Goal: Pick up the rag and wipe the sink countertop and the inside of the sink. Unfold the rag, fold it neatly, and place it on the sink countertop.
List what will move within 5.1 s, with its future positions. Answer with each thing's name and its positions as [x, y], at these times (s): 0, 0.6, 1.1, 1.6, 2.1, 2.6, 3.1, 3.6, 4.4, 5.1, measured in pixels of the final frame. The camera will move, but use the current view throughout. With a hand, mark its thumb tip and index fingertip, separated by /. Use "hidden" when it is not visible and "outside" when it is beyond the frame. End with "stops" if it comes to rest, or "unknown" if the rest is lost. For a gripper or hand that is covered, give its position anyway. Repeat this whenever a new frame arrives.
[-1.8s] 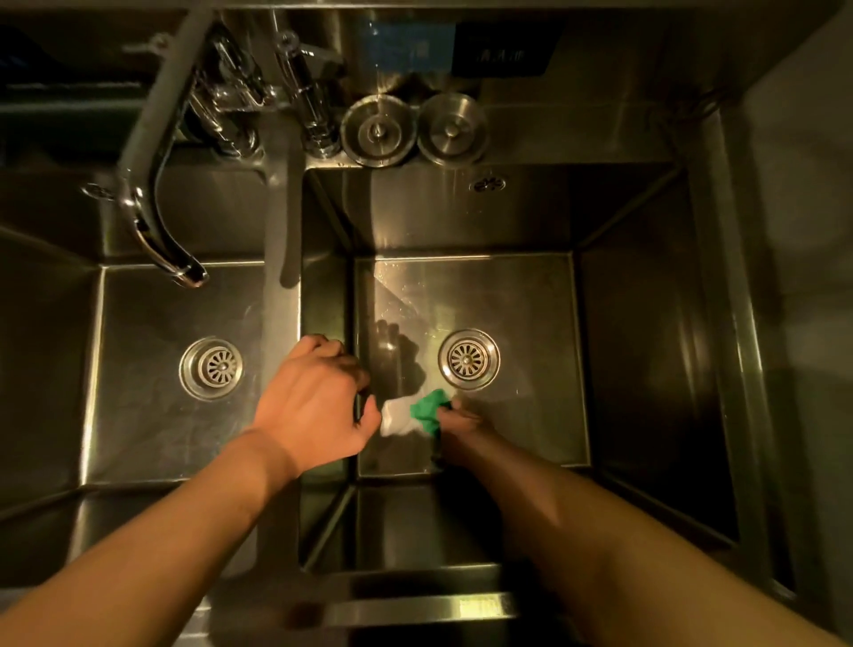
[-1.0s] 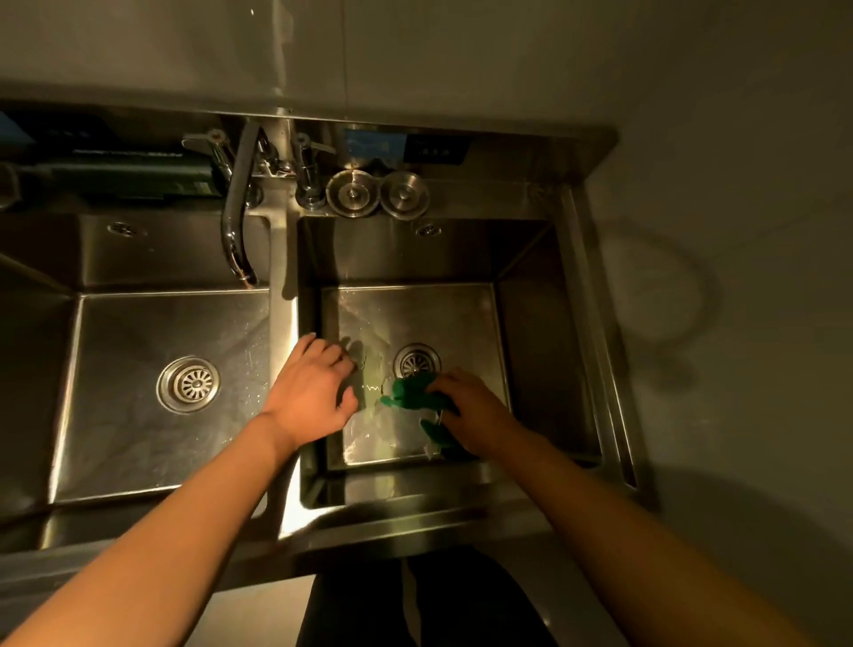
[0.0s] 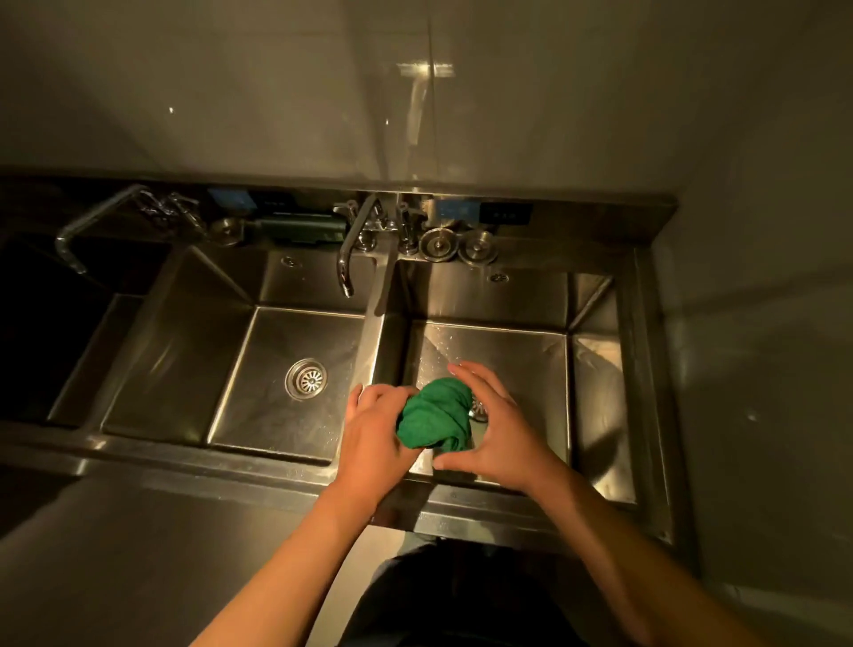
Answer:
green cleaning rag: [436, 416] [413, 432] [295, 417] outside outside outside outside outside outside outside
left hand: [428, 425]/[422, 399] [396, 454]/[371, 400] [169, 473]/[159, 430] outside outside outside outside outside outside outside
right hand: [432, 465]/[446, 366] [418, 457]/[408, 403] [280, 453]/[284, 400] [5, 475]/outside outside outside outside outside outside outside

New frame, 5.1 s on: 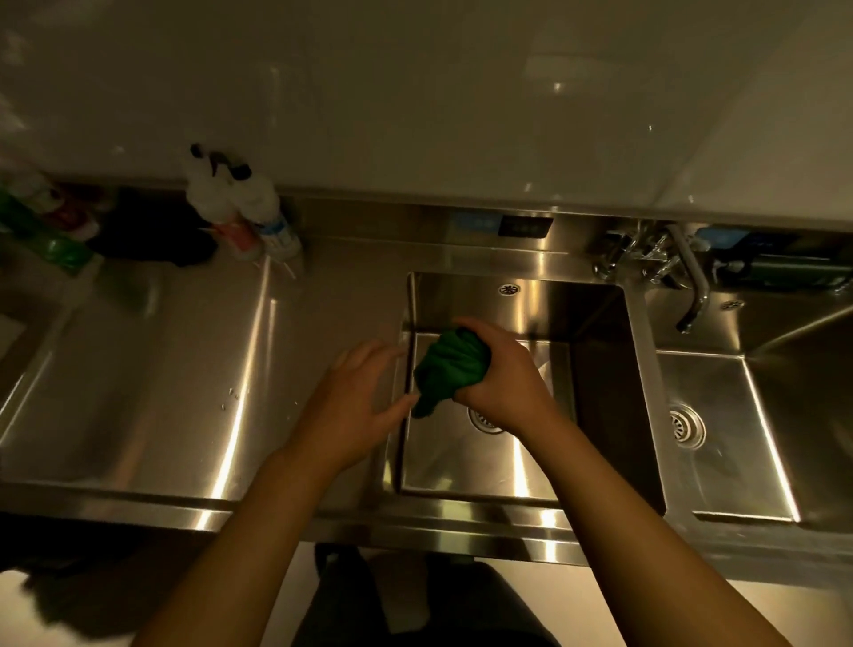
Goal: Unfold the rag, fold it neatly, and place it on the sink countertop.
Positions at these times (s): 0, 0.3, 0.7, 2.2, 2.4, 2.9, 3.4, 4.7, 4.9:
green cleaning rag: [450, 365] [428, 372] [354, 387] [295, 391] [275, 369] [265, 381] [258, 360] [269, 385] [288, 398]
left hand: [416, 394]/[404, 344] [409, 412]/[410, 349] [310, 371]/[312, 371] [274, 366]/[286, 360] [249, 342]/[266, 339] [236, 359]/[237, 348] [107, 348]/[98, 338] [273, 421]/[290, 387] [308, 445]/[326, 409]
right hand: [441, 389]/[454, 322] [413, 395]/[444, 330] [345, 424]/[390, 354] [341, 383]/[334, 358] [329, 376]/[333, 360] [314, 399]/[328, 393] [404, 383]/[424, 369] [338, 369]/[356, 344] [333, 355]/[341, 329]

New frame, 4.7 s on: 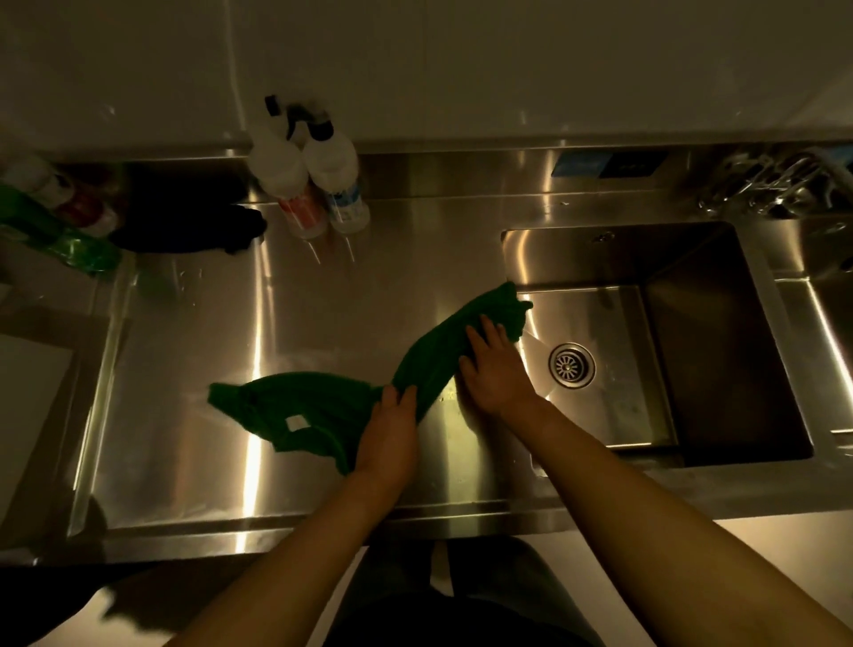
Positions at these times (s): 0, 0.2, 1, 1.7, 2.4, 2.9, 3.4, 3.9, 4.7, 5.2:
green cleaning rag: [386, 382] [412, 393] [425, 377] [428, 381] [438, 401] [441, 410] [441, 409] [428, 405] [464, 389] [451, 395]
left hand: [402, 421]/[408, 380] [454, 443]/[459, 400] [352, 417]/[352, 404] [360, 415]/[355, 427] [407, 495]/[411, 483] [404, 373]/[401, 373] [418, 348]/[408, 351] [405, 352]/[397, 349] [426, 356]/[414, 349] [353, 373]/[355, 365]
right hand: [463, 354]/[470, 323] [450, 339]/[448, 308] [391, 492]/[378, 455] [556, 415]/[542, 401] [511, 479]/[508, 473] [505, 460]/[503, 458] [426, 362]/[449, 375] [438, 349]/[448, 362] [520, 319]/[531, 312] [480, 413]/[505, 366]

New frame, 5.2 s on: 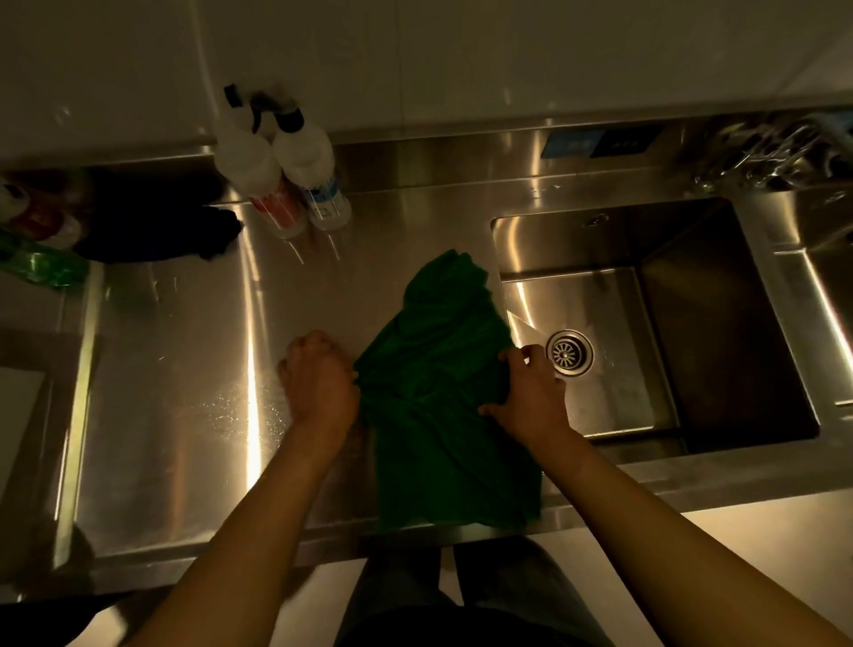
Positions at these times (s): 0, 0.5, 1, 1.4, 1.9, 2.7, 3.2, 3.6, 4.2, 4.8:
green cleaning rag: [446, 395] [434, 399] [439, 402] [432, 384] [431, 356] [438, 423] [437, 431] [445, 432] [432, 398] [422, 372]
left hand: [343, 378]/[344, 369] [341, 330]/[349, 328] [429, 327]/[405, 274] [404, 293]/[389, 273] [377, 246]/[359, 216] [393, 527]/[410, 497] [393, 506]/[397, 491] [352, 369]/[344, 352] [316, 316]/[316, 318] [366, 373]/[359, 358]
right hand: [478, 412]/[501, 361] [467, 310]/[465, 305] [438, 297]/[429, 290] [477, 257]/[470, 253] [480, 187]/[477, 188] [537, 498]/[527, 494] [524, 483]/[530, 490] [487, 345]/[488, 324] [522, 287]/[515, 278] [477, 339]/[479, 325]

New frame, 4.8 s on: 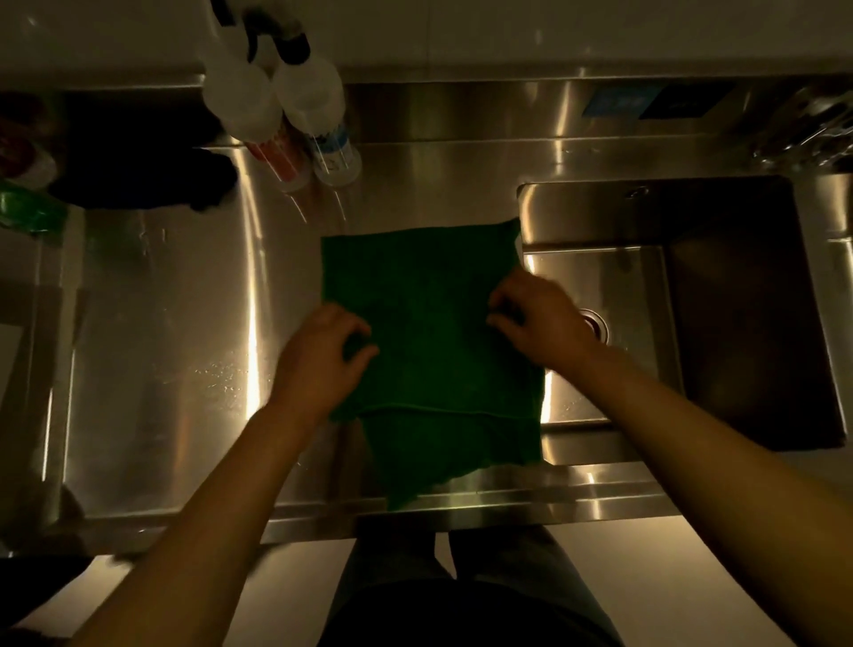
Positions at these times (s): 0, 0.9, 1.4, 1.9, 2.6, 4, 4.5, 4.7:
green cleaning rag: [432, 354] [436, 363] [440, 368] [437, 366] [436, 379] stops
left hand: [371, 352]/[364, 335] [374, 445]/[377, 442] [392, 497]/[395, 496] [396, 456]/[361, 445] [334, 467]/[324, 473] [371, 492]/[371, 489] [377, 479]/[366, 469] [396, 479]/[365, 462]
right hand: [494, 323]/[498, 307] [522, 418]/[518, 412] [564, 441]/[551, 427] [531, 403]/[541, 391] [528, 439]/[539, 451] [551, 444]/[549, 442] [562, 452]/[559, 445] [535, 444]/[545, 428]

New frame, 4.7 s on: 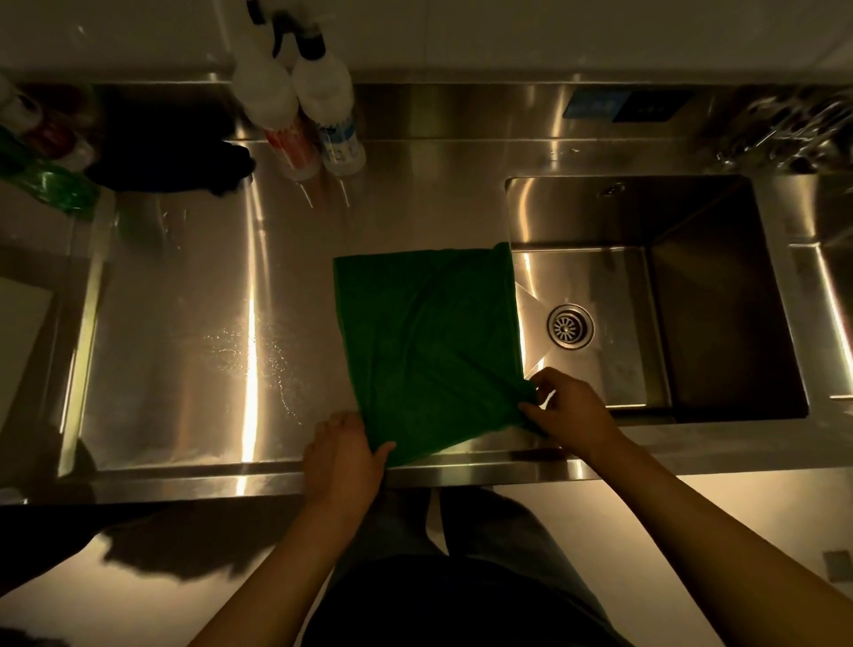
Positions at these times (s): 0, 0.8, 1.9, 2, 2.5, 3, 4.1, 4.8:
green cleaning rag: [432, 350] [424, 374] [424, 356] [424, 355] [422, 354] [412, 313] [419, 363] [423, 356]
left hand: [390, 437]/[361, 424] [339, 449]/[329, 463] [319, 255]/[315, 255] [321, 256]/[317, 256] [314, 257]/[311, 257] [303, 211]/[310, 210] [315, 365]/[320, 353] [320, 311]/[317, 313]
right hand: [520, 407]/[529, 393] [517, 433]/[538, 427] [531, 255]/[518, 249] [526, 248]/[517, 247] [498, 257]/[496, 246] [489, 211]/[485, 202] [517, 356]/[513, 342] [504, 307]/[506, 305]

